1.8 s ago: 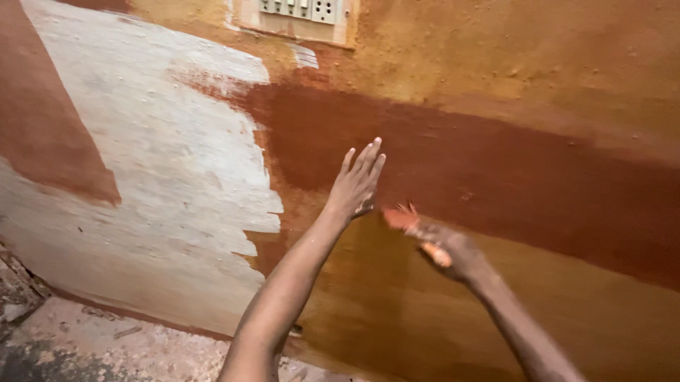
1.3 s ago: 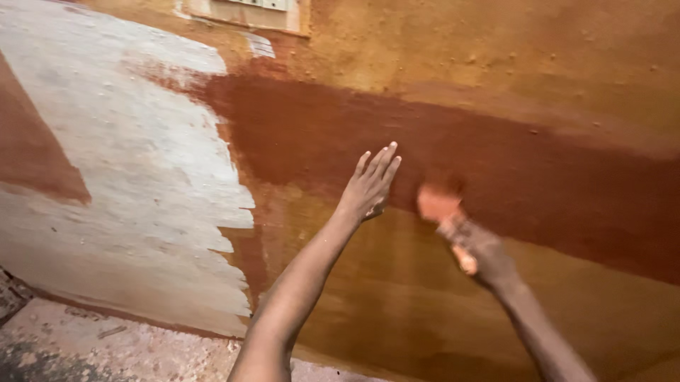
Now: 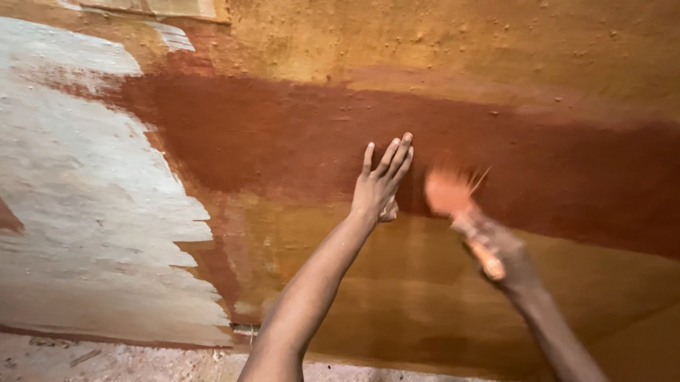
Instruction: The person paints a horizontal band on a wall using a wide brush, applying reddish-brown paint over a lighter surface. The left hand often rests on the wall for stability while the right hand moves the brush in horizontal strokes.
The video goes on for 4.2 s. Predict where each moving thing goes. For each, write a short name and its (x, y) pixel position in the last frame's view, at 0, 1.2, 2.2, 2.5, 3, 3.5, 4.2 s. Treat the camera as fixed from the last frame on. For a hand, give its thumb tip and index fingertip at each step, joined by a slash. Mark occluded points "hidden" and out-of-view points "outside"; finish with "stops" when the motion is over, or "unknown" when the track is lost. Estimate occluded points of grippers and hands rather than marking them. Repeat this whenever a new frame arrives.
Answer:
wide orange paintbrush: (463, 215) (481, 141) (374, 228) (403, 125) (335, 234) (330, 205) (312, 234)
left hand: (388, 202)/(409, 146) (354, 181)/(381, 138) (312, 189)/(325, 142) (317, 197)/(321, 145) (280, 188)/(283, 135) (275, 191)/(276, 138) (285, 185)/(287, 130)
right hand: (474, 237)/(470, 213) (487, 169)/(475, 152) (384, 249)/(370, 230) (408, 155)/(402, 141) (338, 249)/(327, 234) (329, 227)/(327, 210) (314, 253)/(310, 234)

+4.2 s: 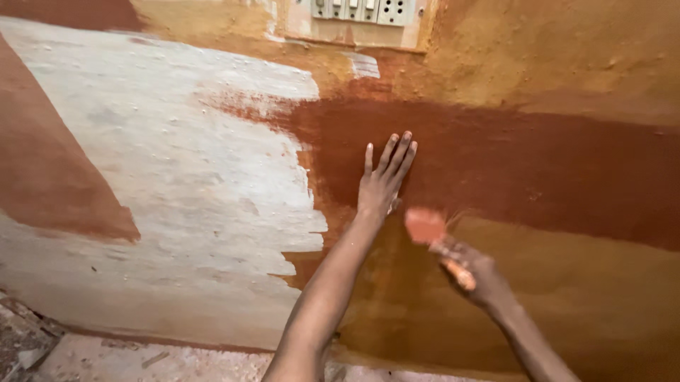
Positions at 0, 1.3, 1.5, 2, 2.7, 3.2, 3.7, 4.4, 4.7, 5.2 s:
wide orange paintbrush: (439, 243) (546, 153) (459, 242) (534, 168) (505, 186) (500, 154) (435, 238) (440, 255) (495, 135) (452, 198)
left hand: (394, 194)/(412, 141) (393, 208)/(409, 143) stops
right hand: (442, 262)/(437, 243) (536, 188)/(525, 174) (468, 261)/(452, 247) (538, 201)/(540, 186) (506, 217)/(501, 201) (502, 183)/(502, 165) (441, 263)/(437, 243) (452, 265)/(436, 256) (502, 172)/(496, 157) (458, 217)/(448, 201)

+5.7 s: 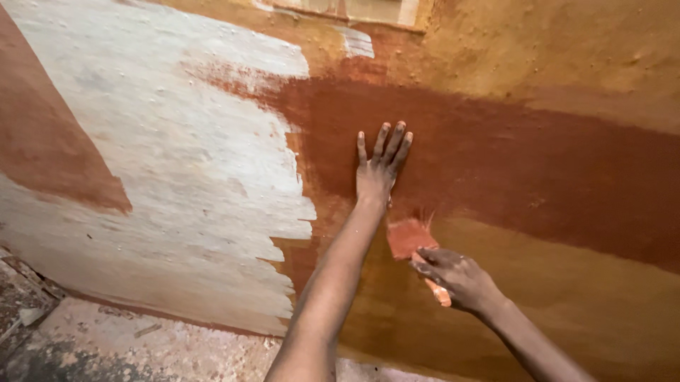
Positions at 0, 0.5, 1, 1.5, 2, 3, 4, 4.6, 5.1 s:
wide orange paintbrush: (419, 257) (464, 171) (501, 148) (415, 271) (391, 284) (389, 151) (381, 211) (389, 176) (405, 115)
left hand: (377, 178)/(409, 131) (384, 196)/(408, 132) (384, 201)/(409, 133) (380, 182)/(407, 134) (384, 306)/(398, 277) (384, 175)/(392, 160) (373, 224)/(389, 213) (376, 202)/(387, 189) (398, 135)/(403, 123)
right hand: (429, 271)/(410, 256) (468, 193)/(460, 180) (498, 177)/(497, 157) (414, 286)/(412, 272) (390, 294)/(397, 280) (422, 175)/(471, 94) (428, 156)/(466, 90) (431, 145)/(465, 94) (417, 168)/(462, 99)

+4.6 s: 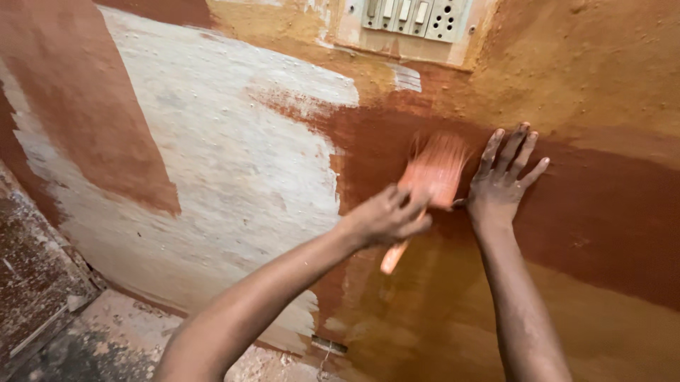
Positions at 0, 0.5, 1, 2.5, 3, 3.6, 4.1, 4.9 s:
wide orange paintbrush: (423, 204) (444, 148) (434, 195) (444, 152) (408, 253) (393, 247) (376, 162) (338, 205)
left hand: (408, 227)/(420, 216) (435, 166)/(441, 155) (422, 206)/(436, 200) (435, 154)/(445, 153) (401, 265)/(428, 266) (388, 259)/(411, 262) (368, 180)/(378, 176) (332, 218)/(344, 209)
right hand: (468, 178)/(505, 132) (452, 199)/(502, 137) (452, 189)/(500, 136) (458, 195)/(503, 135) (445, 204)/(498, 135) (446, 204)/(501, 134) (449, 205)/(508, 140) (438, 177)/(442, 144)

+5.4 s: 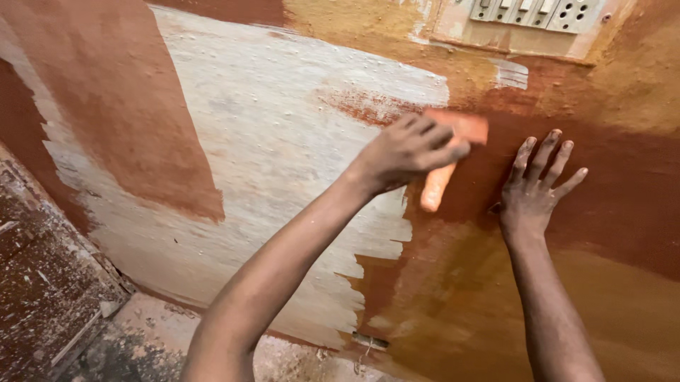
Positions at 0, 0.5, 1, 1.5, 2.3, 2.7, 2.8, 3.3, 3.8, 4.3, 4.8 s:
wide orange paintbrush: (448, 149) (428, 257) (454, 199) (469, 125) (494, 147) (525, 254) (528, 280) (535, 171) (569, 231) (561, 275) (577, 157)
left hand: (433, 156)/(457, 151) (426, 265)/(436, 260) (437, 215)/(462, 204) (446, 149)/(467, 138) (478, 161)/(501, 149) (499, 272)/(534, 262) (506, 286)/(546, 284) (532, 187)/(547, 171) (555, 236)/(587, 229) (538, 295)/(576, 282) (568, 181)/(597, 169)
right hand: (503, 187)/(532, 143) (521, 169)/(529, 144) (514, 168)/(525, 139) (497, 186)/(527, 133) (544, 198)/(579, 135) (593, 228)/(620, 157) (597, 225)/(621, 156) (599, 233)/(625, 173) (631, 213)/(620, 170) (635, 211)/(625, 170) (621, 219)/(656, 165)

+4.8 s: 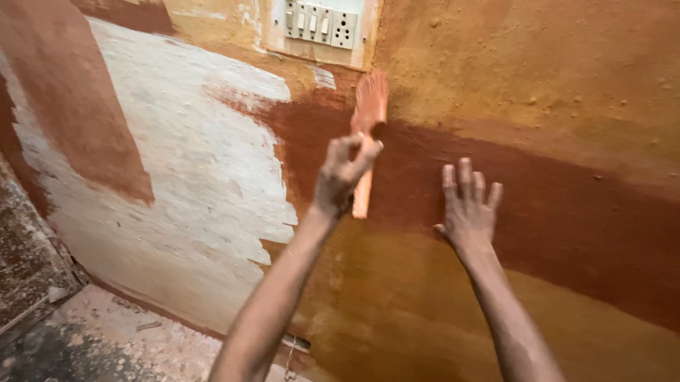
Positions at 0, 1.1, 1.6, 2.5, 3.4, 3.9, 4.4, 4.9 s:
wide orange paintbrush: (365, 142) (422, 259) (424, 223) (456, 256) (520, 225) (494, 221) (477, 308) (491, 211)
left hand: (366, 162)/(376, 151) (411, 261)/(441, 262) (409, 242)/(437, 236) (442, 257)/(454, 246) (429, 224)/(443, 187) (444, 234)/(452, 170) (439, 234)/(451, 165) (437, 233)/(449, 165)
right hand: (445, 211)/(452, 163) (486, 219)/(484, 176) (480, 224)/(484, 180) (463, 257)/(462, 245) (540, 251)/(536, 235) (490, 221)/(491, 215) (472, 312)/(477, 305) (478, 238)/(485, 229)

